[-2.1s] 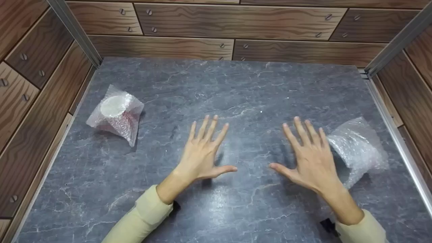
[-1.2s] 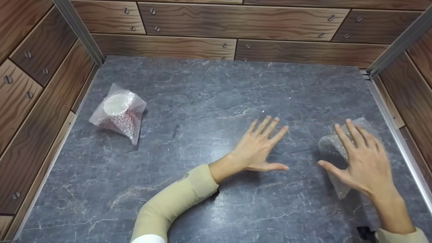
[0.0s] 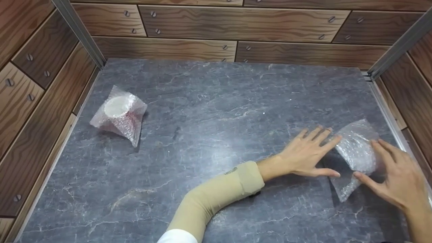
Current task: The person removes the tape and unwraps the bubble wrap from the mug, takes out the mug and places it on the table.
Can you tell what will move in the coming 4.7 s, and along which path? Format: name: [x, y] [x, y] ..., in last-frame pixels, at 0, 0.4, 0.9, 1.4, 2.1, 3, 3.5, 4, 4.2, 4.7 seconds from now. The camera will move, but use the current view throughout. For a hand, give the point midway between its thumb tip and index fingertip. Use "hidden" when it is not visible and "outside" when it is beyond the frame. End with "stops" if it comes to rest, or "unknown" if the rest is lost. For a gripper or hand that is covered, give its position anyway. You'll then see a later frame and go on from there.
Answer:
dark mug in clear bubble wrap: [356, 153] [356, 153] [358, 153] [352, 152] [336, 145] [319, 137] [306, 134] [296, 131] [290, 130] [279, 129]
left hand: [342, 157] [344, 156] [341, 154] [337, 152] [321, 146] [303, 140] [291, 137] [281, 136] [277, 135] [266, 133]
right hand: [362, 159] [365, 161] [366, 161] [359, 159] [345, 153] [327, 144] [313, 140] [303, 138] [298, 137] [287, 135]

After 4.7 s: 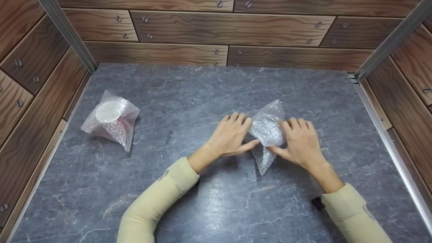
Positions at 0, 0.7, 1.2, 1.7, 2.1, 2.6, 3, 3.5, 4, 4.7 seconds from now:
dark mug in clear bubble wrap: [267, 131] [254, 129] [244, 128] [237, 128] [232, 128] [233, 129] [235, 129] stops
left hand: [258, 135] [245, 134] [234, 135] [227, 134] [223, 133] [226, 134] [232, 136] [241, 141] [241, 139] [238, 137]
right hand: [278, 137] [265, 136] [256, 136] [249, 136] [245, 136] [246, 134] [250, 135] [255, 134] [255, 134] [253, 137]

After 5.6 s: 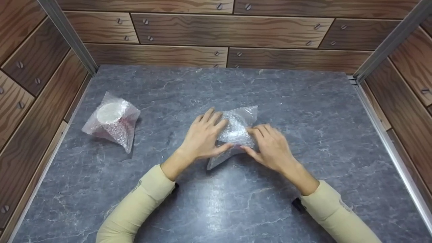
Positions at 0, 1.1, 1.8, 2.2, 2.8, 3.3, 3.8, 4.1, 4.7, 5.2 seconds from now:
right hand: [250, 141] [249, 146] [256, 147] [253, 147] [248, 148] [246, 147] [243, 148] stops

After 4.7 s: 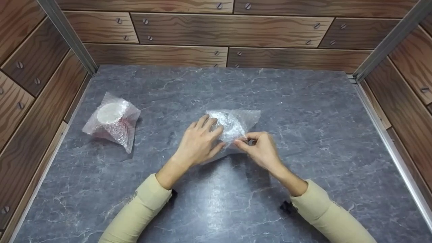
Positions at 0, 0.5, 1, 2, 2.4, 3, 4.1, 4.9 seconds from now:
left hand: [230, 139] [230, 139] [229, 139] [228, 138] [228, 138] [228, 138] [230, 138] [221, 132]
right hand: [242, 147] [242, 147] [242, 148] [242, 148] [242, 149] [237, 145] [248, 144] [253, 147]

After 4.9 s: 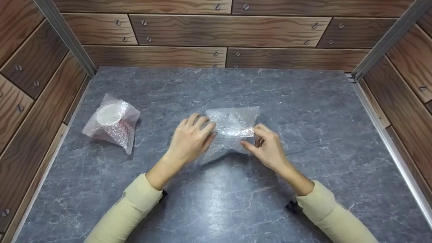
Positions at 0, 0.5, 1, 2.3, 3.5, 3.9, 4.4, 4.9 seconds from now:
left hand: [220, 132] [220, 127] [220, 121] [226, 103] [229, 105] [224, 107] [221, 116] [221, 124]
right hand: [252, 146] [252, 146] [247, 140] stops

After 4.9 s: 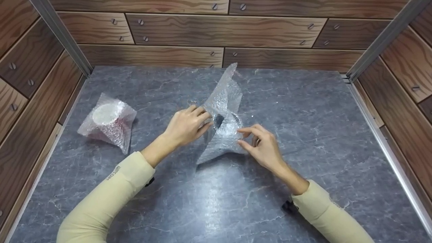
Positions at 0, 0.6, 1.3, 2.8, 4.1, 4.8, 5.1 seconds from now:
right hand: [243, 140] [243, 140] [244, 138] [245, 145] [243, 168] [240, 180] [238, 181]

